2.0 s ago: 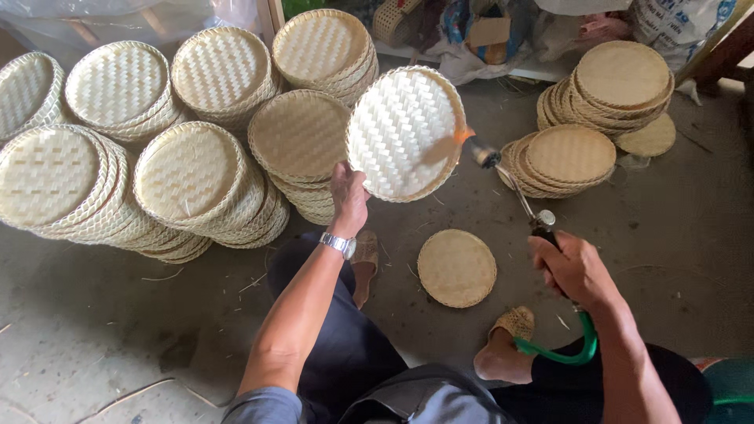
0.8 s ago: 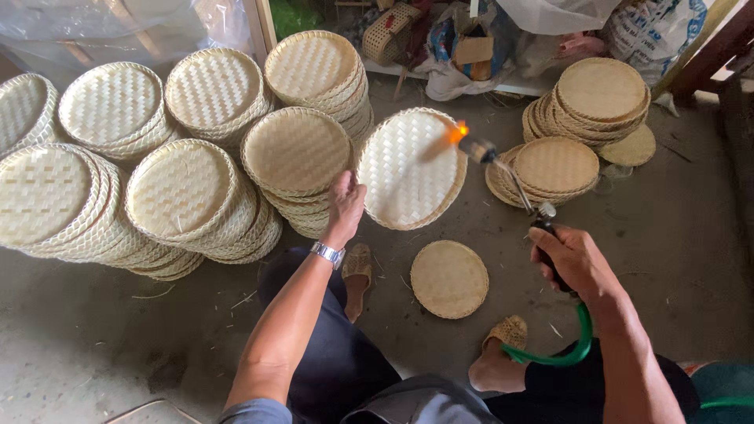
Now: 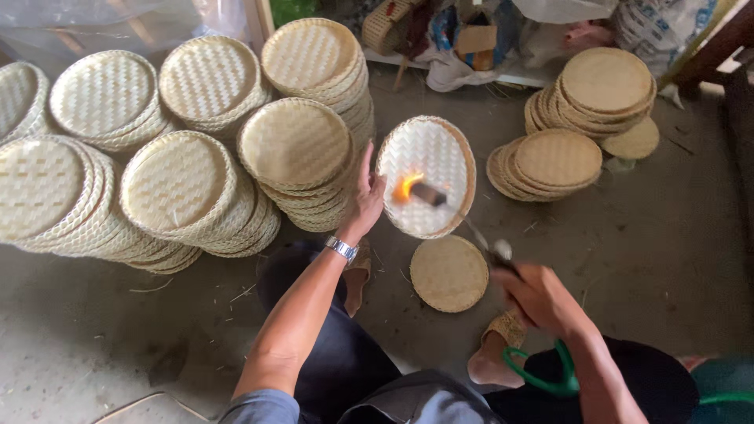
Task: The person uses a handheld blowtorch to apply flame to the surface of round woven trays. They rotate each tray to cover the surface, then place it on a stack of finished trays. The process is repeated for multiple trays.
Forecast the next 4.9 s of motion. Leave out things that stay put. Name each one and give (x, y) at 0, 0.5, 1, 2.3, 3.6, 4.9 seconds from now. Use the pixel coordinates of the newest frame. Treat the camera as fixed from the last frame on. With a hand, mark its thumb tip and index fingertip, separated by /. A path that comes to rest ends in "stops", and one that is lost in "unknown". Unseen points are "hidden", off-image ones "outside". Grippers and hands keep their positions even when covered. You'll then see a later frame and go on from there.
blowtorch with green hose: (489, 252) (561, 253) (577, 265) (537, 249) (536, 261) (579, 253)
round woven bamboo tray: (426, 177) (434, 233) (445, 257) (426, 187) (400, 122) (405, 147)
left hand: (383, 177)/(369, 144) (410, 238)/(420, 213) (420, 243)/(420, 237) (385, 181)/(392, 182) (341, 147)/(345, 138) (330, 131)/(336, 123)
right hand: (502, 270)/(512, 294) (560, 271)/(559, 298) (576, 282)/(571, 307) (542, 267)/(540, 293) (547, 278)/(549, 308) (591, 275)/(585, 298)

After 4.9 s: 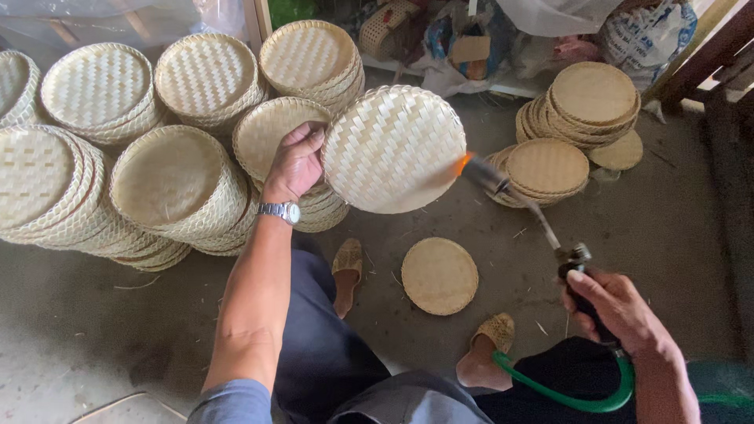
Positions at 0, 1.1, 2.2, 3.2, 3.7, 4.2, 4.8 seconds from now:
blowtorch with green hose: (561, 253) (547, 240) (534, 259) (532, 258) (523, 251) (516, 238) (530, 209)
round woven bamboo tray: (395, 150) (408, 184) (424, 165) (287, 138) (299, 155) (287, 149) (287, 149)
left hand: (321, 133)/(327, 126) (376, 172)/(384, 167) (389, 167)/(396, 158) (292, 177)/(264, 151) (279, 181)/(240, 162) (367, 218)/(378, 194) (360, 222)/(367, 213)
right hand: (572, 274)/(567, 297) (550, 261)/(553, 291) (537, 280)/(545, 307) (537, 272)/(540, 296) (527, 265)/(531, 289) (519, 254)/(522, 279) (531, 221)/(529, 239)

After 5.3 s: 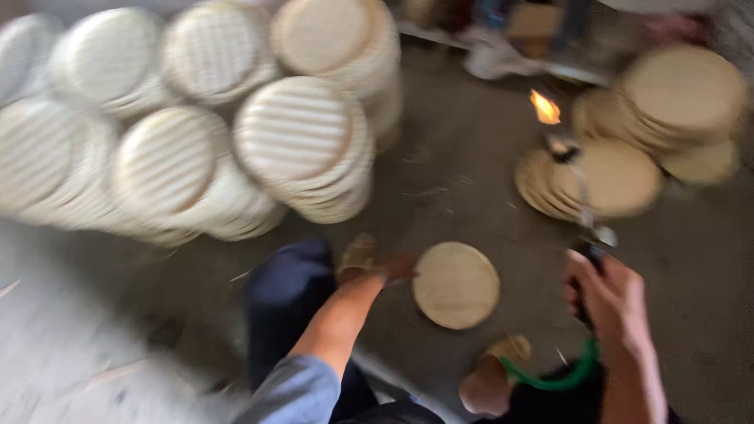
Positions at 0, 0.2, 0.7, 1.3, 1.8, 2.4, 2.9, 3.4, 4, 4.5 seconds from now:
blowtorch with green hose: (587, 233) (601, 238) (592, 228) (581, 233) hidden hidden (506, 286) (517, 277) (548, 268) (565, 266)
round woven bamboo tray: (456, 285) (456, 285) (464, 278) (460, 270) (457, 183) (441, 129) (421, 108) (432, 109) (444, 132) (447, 151)
left hand: (410, 272)/(409, 266) (429, 289)/(419, 280) (440, 282)/(429, 283) (433, 276)/(432, 274) (418, 187)/(417, 186) (401, 164)/(401, 162) (390, 154)/(393, 150) (392, 152)/(394, 146) (397, 158)/(399, 158) (398, 161)/(399, 159)

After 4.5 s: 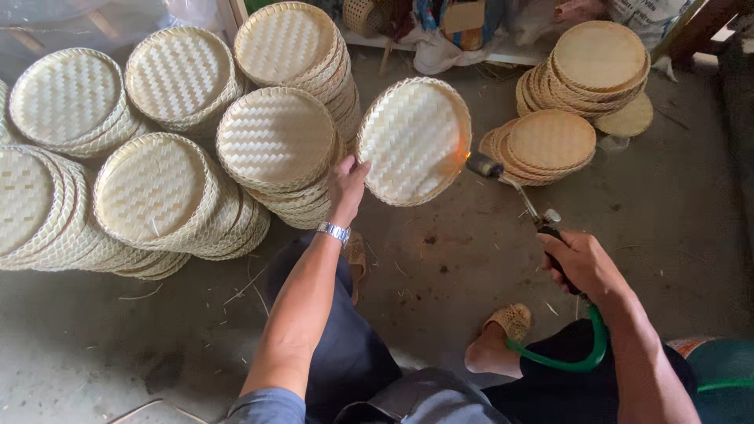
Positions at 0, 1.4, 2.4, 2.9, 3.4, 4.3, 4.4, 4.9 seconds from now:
blowtorch with green hose: (540, 221) (534, 210) (510, 210) (550, 218) (559, 200) (550, 211) (551, 208) (484, 238)
round woven bamboo tray: (413, 141) (415, 174) (416, 185) (424, 142) (471, 184) (470, 274) (469, 273) (424, 186)
left hand: (369, 161)/(369, 160) (377, 169)/(372, 168) (385, 171)/(379, 175) (378, 175)/(379, 171) (421, 233)/(422, 220) (415, 235)/(415, 235) (413, 236)/(410, 237) (387, 207)/(384, 197)
right hand: (543, 235)/(551, 266) (537, 221)/(549, 250) (507, 223)/(515, 248) (530, 235)/(534, 247) (529, 218)/(536, 222) (528, 250)/(539, 241) (532, 242)/(540, 242) (490, 261)/(497, 279)

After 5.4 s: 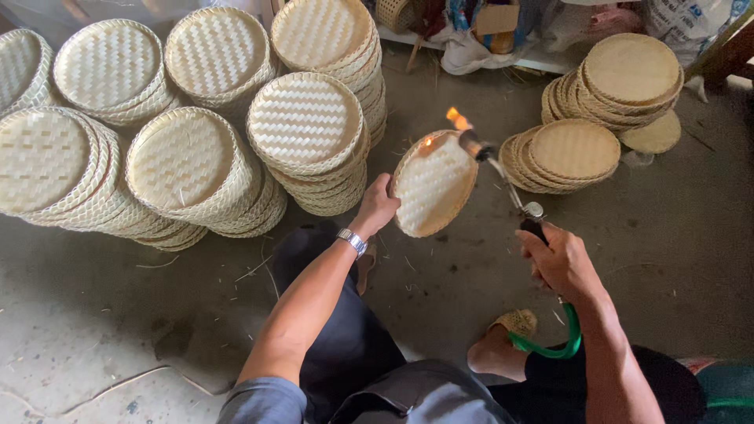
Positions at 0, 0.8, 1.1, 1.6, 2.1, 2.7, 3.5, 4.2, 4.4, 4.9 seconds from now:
blowtorch with green hose: (523, 213) (533, 210) (546, 227) (548, 228) (509, 256) (539, 237) (544, 219) (543, 260) (519, 254) (548, 249)
round woven bamboo tray: (434, 184) (437, 173) (433, 159) (427, 142) (418, 126) (420, 131) (441, 193) (429, 206) (427, 204) (435, 186)
left hand: (396, 196)/(393, 185) (393, 193)/(392, 182) (391, 187)/(389, 172) (389, 179)/(385, 163) (388, 171)/(380, 161) (386, 172)/(381, 160) (418, 207)/(418, 179) (423, 205)/(417, 200) (415, 189)/(411, 195) (394, 172)/(401, 179)
right hand: (520, 231)/(528, 253) (533, 231)/(537, 252) (546, 245)/(551, 270) (548, 247)/(551, 273) (513, 276)/(520, 299) (543, 256)/(543, 279) (544, 239)/(544, 263) (544, 281)/(544, 301) (521, 275)/(524, 297) (547, 263)/(545, 288)

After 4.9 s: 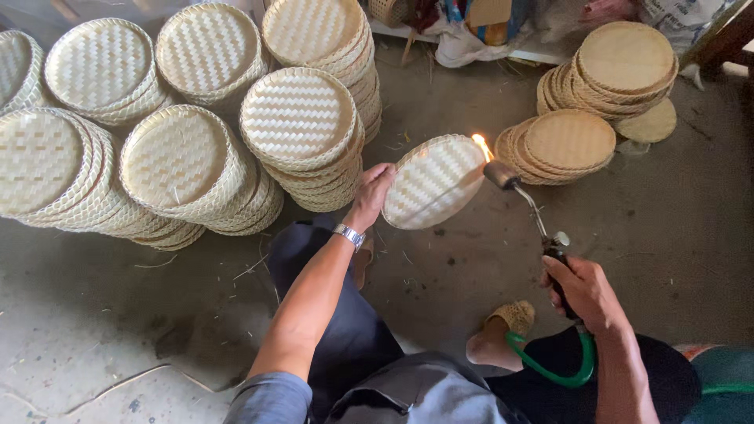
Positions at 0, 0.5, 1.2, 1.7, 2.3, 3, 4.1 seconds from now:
blowtorch with green hose: (547, 241) (507, 244) (514, 267) (540, 255) (559, 259) (574, 252) (549, 240)
round woven bamboo tray: (434, 181) (428, 169) (409, 134) (408, 130) (422, 125) (425, 159) (429, 172)
left hand: (392, 169)/(399, 175) (399, 172)/(406, 166) (364, 149)/(372, 142) (350, 144)/(357, 136) (352, 125)/(362, 119) (365, 142)/(372, 139) (397, 157)/(404, 155)
right hand: (546, 256)/(544, 281) (515, 265)/(518, 287) (520, 285)/(521, 309) (546, 276)/(542, 299) (567, 276)/(564, 303) (583, 269)/(570, 286) (554, 260)/(558, 285)

